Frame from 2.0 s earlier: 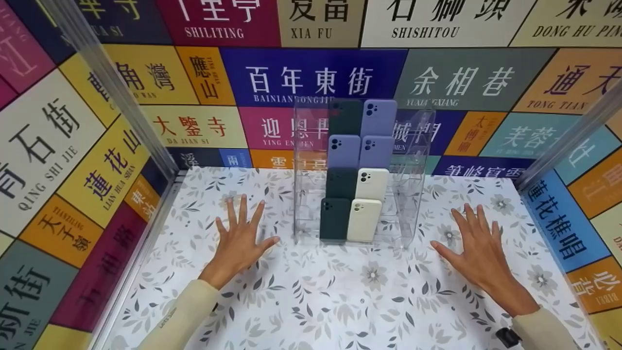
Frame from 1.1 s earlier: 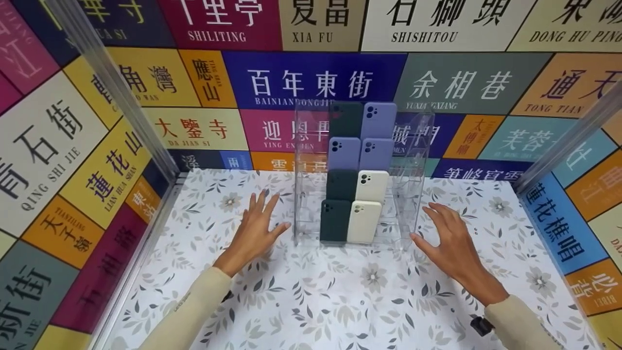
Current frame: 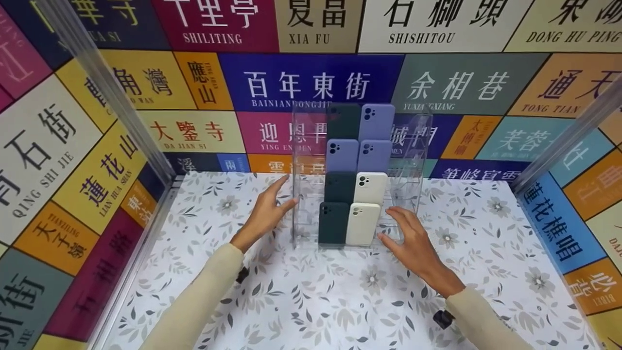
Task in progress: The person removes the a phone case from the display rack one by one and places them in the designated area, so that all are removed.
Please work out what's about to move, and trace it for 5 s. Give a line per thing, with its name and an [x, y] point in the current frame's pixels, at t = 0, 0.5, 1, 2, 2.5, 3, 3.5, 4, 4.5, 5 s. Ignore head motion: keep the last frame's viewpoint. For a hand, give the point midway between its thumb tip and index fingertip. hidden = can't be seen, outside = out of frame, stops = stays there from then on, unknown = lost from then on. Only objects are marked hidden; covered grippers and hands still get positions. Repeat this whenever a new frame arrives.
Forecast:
cream phone case: [363, 225] [363, 225] [362, 224] [369, 223] [358, 240] [341, 256] [324, 264] [304, 275] [287, 285] [281, 285]
left hand: [300, 181] [302, 163] stops
right hand: [389, 218] [380, 213] [379, 211] [389, 210] [378, 224] [359, 237] [343, 241] [323, 249] [305, 256] [299, 257]

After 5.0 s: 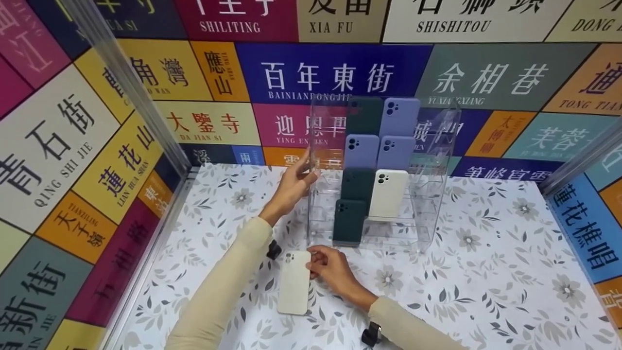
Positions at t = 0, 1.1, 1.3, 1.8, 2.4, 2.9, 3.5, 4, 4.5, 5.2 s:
dark green phone case: [349, 221] [349, 221] [349, 221] [349, 221] [349, 221] [349, 221] [349, 221] [349, 221] [348, 222] [362, 219]
right hand: [313, 254] [316, 248] [326, 247] [344, 247] [365, 241] [379, 230] [379, 211] [370, 205] [368, 205] [381, 202]

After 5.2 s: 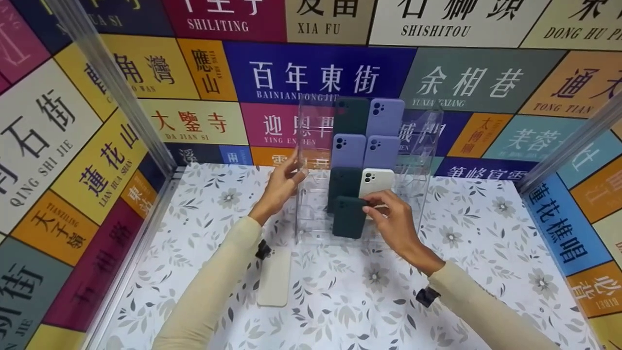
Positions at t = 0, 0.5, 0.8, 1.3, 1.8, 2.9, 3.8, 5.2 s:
dark green phone case: [349, 217] [345, 239] [340, 248] [329, 260] [320, 265] [303, 279] stops
right hand: [368, 200] [363, 218] [357, 226] [347, 235] [338, 236] [321, 248] [322, 248] [353, 250]

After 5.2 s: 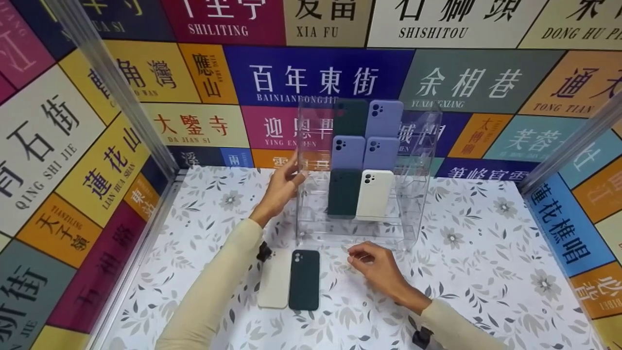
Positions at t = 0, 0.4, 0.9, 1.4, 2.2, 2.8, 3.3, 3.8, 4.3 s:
right hand: [353, 251] [368, 249] [382, 232] [394, 218] [400, 190] [400, 175] [396, 173] [395, 174] [402, 176]

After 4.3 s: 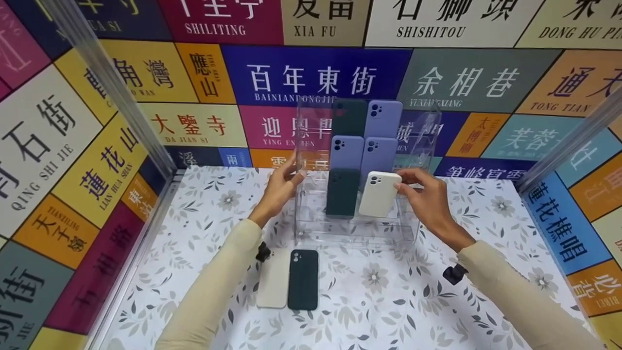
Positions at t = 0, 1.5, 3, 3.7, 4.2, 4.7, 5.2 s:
cream phone case: [379, 193] [381, 226] [351, 269] [341, 277] [334, 280] stops
right hand: [401, 175] [403, 207] [368, 240] [356, 245] [350, 249] [347, 249] [355, 246]

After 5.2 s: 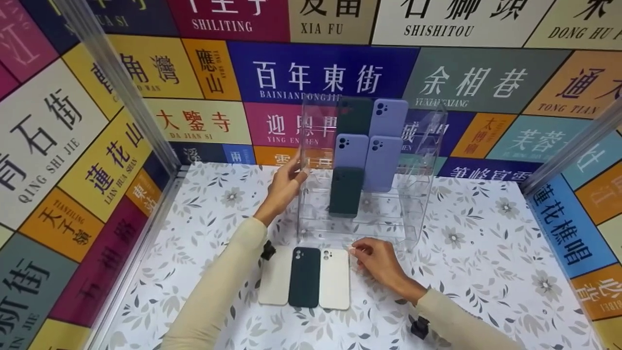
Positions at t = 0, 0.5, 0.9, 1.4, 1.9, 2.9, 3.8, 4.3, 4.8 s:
dark green phone case: [346, 191] [346, 191] [346, 191] [346, 191] [346, 191] [346, 191] [344, 190] [346, 190] [361, 188]
right hand: [357, 244] [380, 226] [401, 206] [403, 198] [400, 191] [383, 178] [366, 172] [367, 174] [383, 169]

